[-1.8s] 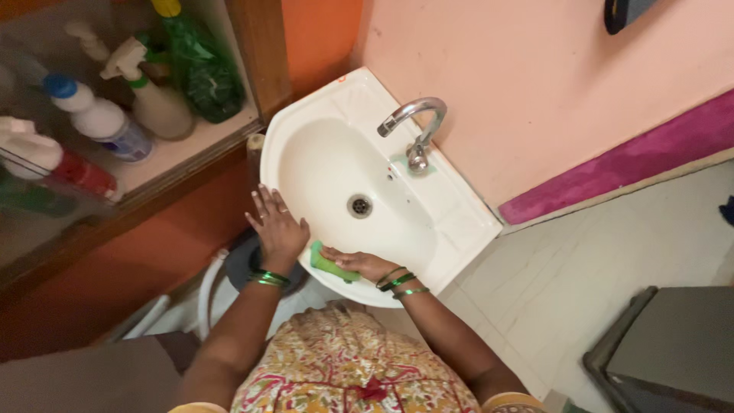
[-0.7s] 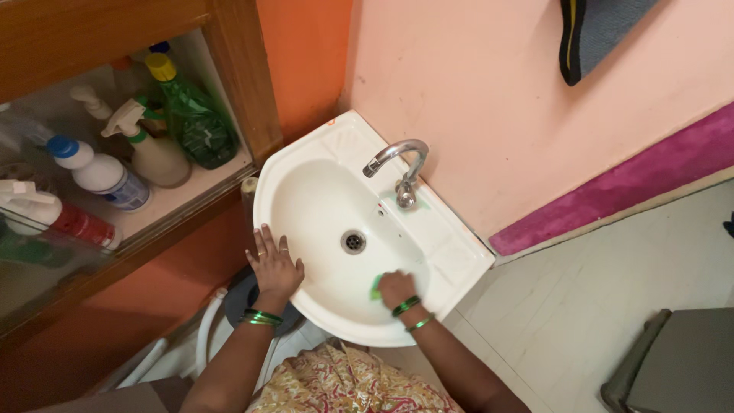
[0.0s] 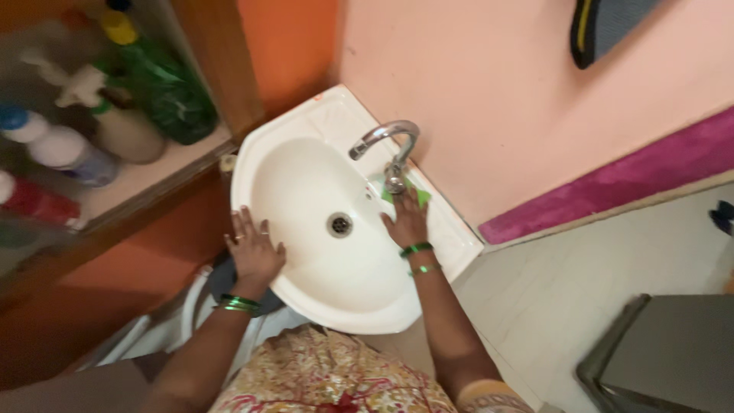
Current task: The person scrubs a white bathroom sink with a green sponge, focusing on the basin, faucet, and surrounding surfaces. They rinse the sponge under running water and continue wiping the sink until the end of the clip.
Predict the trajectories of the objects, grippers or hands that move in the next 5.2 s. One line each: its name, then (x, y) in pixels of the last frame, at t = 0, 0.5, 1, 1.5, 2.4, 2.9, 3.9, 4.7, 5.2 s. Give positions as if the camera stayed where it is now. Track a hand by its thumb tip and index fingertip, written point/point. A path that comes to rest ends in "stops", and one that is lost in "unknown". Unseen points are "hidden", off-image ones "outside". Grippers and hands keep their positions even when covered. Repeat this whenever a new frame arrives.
green sponge: (405, 195) (439, 231) (409, 196) (370, 183) (353, 126) (290, 144) (297, 263) (376, 258) (360, 290)
left hand: (281, 245)/(262, 220) (276, 239)/(257, 215) (279, 241)/(261, 218) (281, 241)/(262, 217) (285, 240)/(257, 205) (285, 236)/(252, 205) (308, 253)/(265, 209) (292, 248)/(270, 215) (290, 248)/(273, 225)
right hand: (381, 215)/(395, 191) (400, 247)/(434, 228) (377, 232)/(402, 193) (350, 235)/(366, 185) (313, 154)/(346, 120) (287, 172)/(284, 148) (296, 258)/(284, 249) (373, 274)/(362, 265) (375, 302)/(361, 295)

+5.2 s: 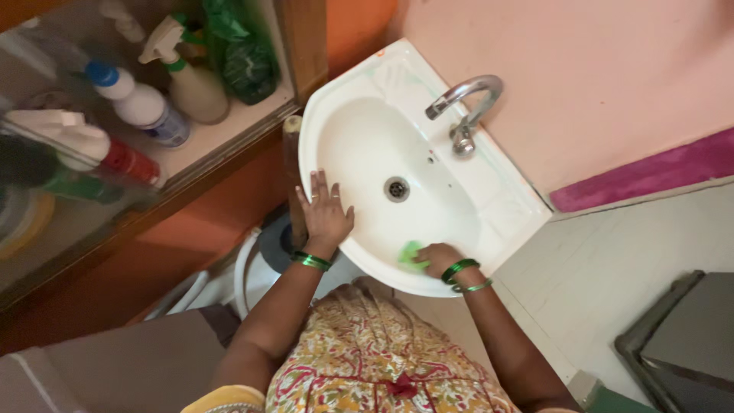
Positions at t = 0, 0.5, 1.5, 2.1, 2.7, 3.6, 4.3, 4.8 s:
green sponge: (413, 256) (395, 261) (360, 83) (441, 130) (392, 76) (449, 102) (361, 82) (436, 100)
left hand: (351, 210)/(334, 185) (313, 209)/(285, 189) (330, 212)/(315, 188) (343, 179)/(320, 142) stops
right hand: (429, 269)/(414, 260) (410, 279)/(391, 258) (356, 103)/(350, 92) (427, 140)/(437, 132) (363, 110)/(383, 81) (399, 122)/(440, 101) (354, 106)/(356, 78) (402, 118)/(434, 100)

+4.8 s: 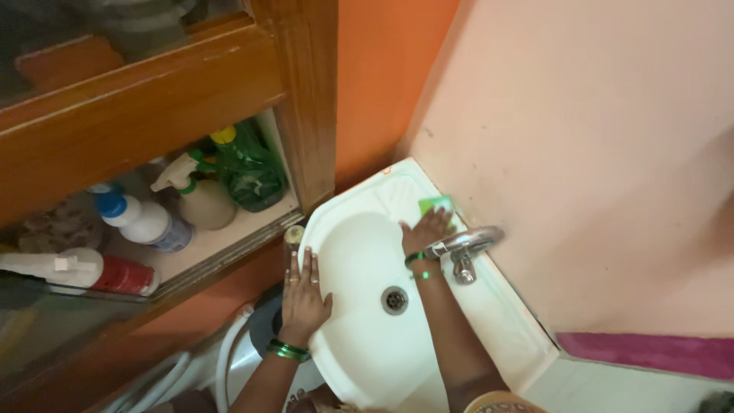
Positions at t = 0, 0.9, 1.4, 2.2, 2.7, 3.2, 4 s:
green sponge: (436, 209) (424, 253) (410, 212) (348, 275) (344, 287) (335, 287) (398, 244)
right hand: (401, 223)/(434, 207) (401, 287)/(427, 250) (381, 250)/(407, 214) (359, 320)/(346, 287) (358, 323)/(343, 290) (344, 316)/(329, 283) (403, 270)/(398, 247)

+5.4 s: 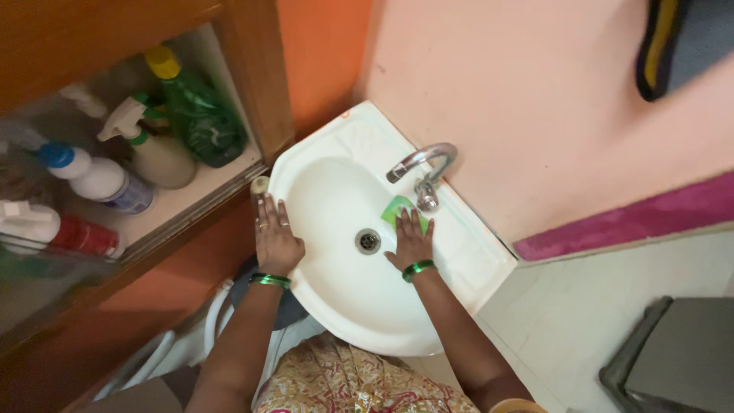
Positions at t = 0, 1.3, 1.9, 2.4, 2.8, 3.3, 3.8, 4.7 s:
green sponge: (403, 213) (482, 266) (443, 316) (325, 319) (428, 276) (371, 286) (350, 286) (373, 228)
left hand: (293, 238)/(277, 201) (294, 235)/(280, 198) (291, 241)/(274, 209) (294, 251)/(277, 221) (300, 258)/(285, 232) (304, 267)/(291, 241) (304, 260)/(283, 230) (298, 260)/(283, 229)
right hand: (390, 256)/(401, 217) (452, 279)/(479, 266) (446, 334)/(446, 328) (337, 320)/(330, 313) (430, 286)/(429, 283) (381, 292)/(371, 287) (357, 295)/(347, 281) (377, 245)/(373, 231)

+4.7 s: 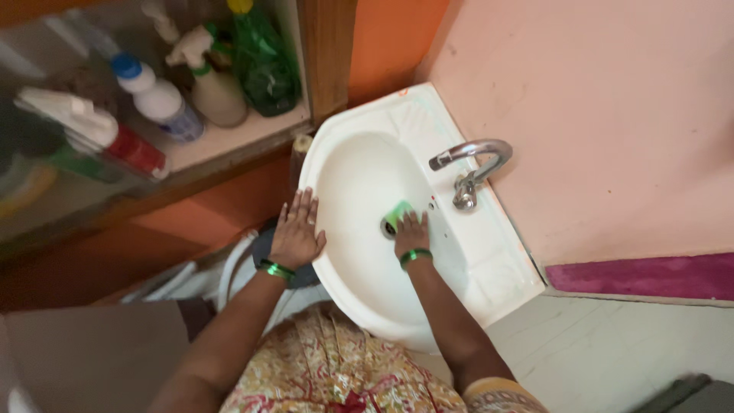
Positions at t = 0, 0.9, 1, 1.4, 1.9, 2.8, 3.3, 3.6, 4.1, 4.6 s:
green sponge: (401, 216) (452, 244) (455, 247) (456, 222) (471, 208) (452, 220) (438, 168) (437, 138) (373, 134) (430, 140)
right hand: (403, 234)/(401, 218) (452, 270)/(451, 244) (453, 277)/(453, 248) (437, 253)/(458, 219) (442, 240)/(469, 206) (439, 247)/(449, 223) (401, 191)/(437, 169) (391, 169)/(432, 136) (368, 170)/(361, 136) (413, 169)/(424, 136)

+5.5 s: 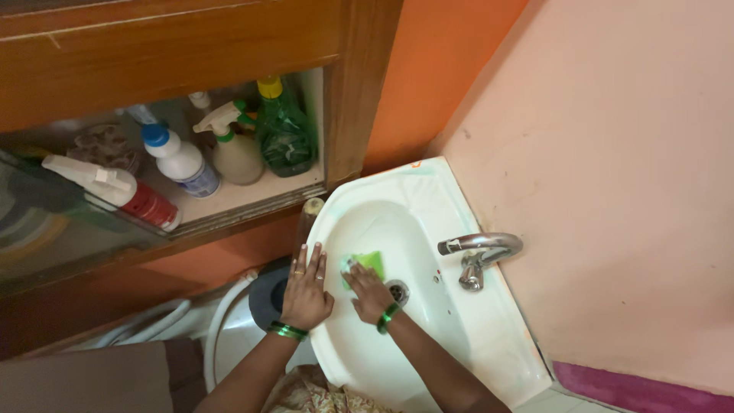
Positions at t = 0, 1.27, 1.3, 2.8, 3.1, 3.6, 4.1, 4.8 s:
green sponge: (362, 267) (352, 212) (347, 212) (449, 218) (451, 214) (367, 210) (419, 196) (403, 331)
left hand: (323, 293)/(321, 252) (326, 296)/(322, 252) (327, 296)/(322, 252) (328, 294)/(320, 252) (328, 295)/(322, 253) (329, 294)/(323, 252) (332, 294)/(321, 249) (338, 302)/(318, 257)
right hand: (356, 301)/(347, 273) (351, 242)/(347, 205) (347, 246)/(339, 208) (433, 223)/(453, 208) (439, 212)/(452, 199) (359, 216)/(351, 202) (402, 201)/(412, 180) (390, 351)/(388, 321)

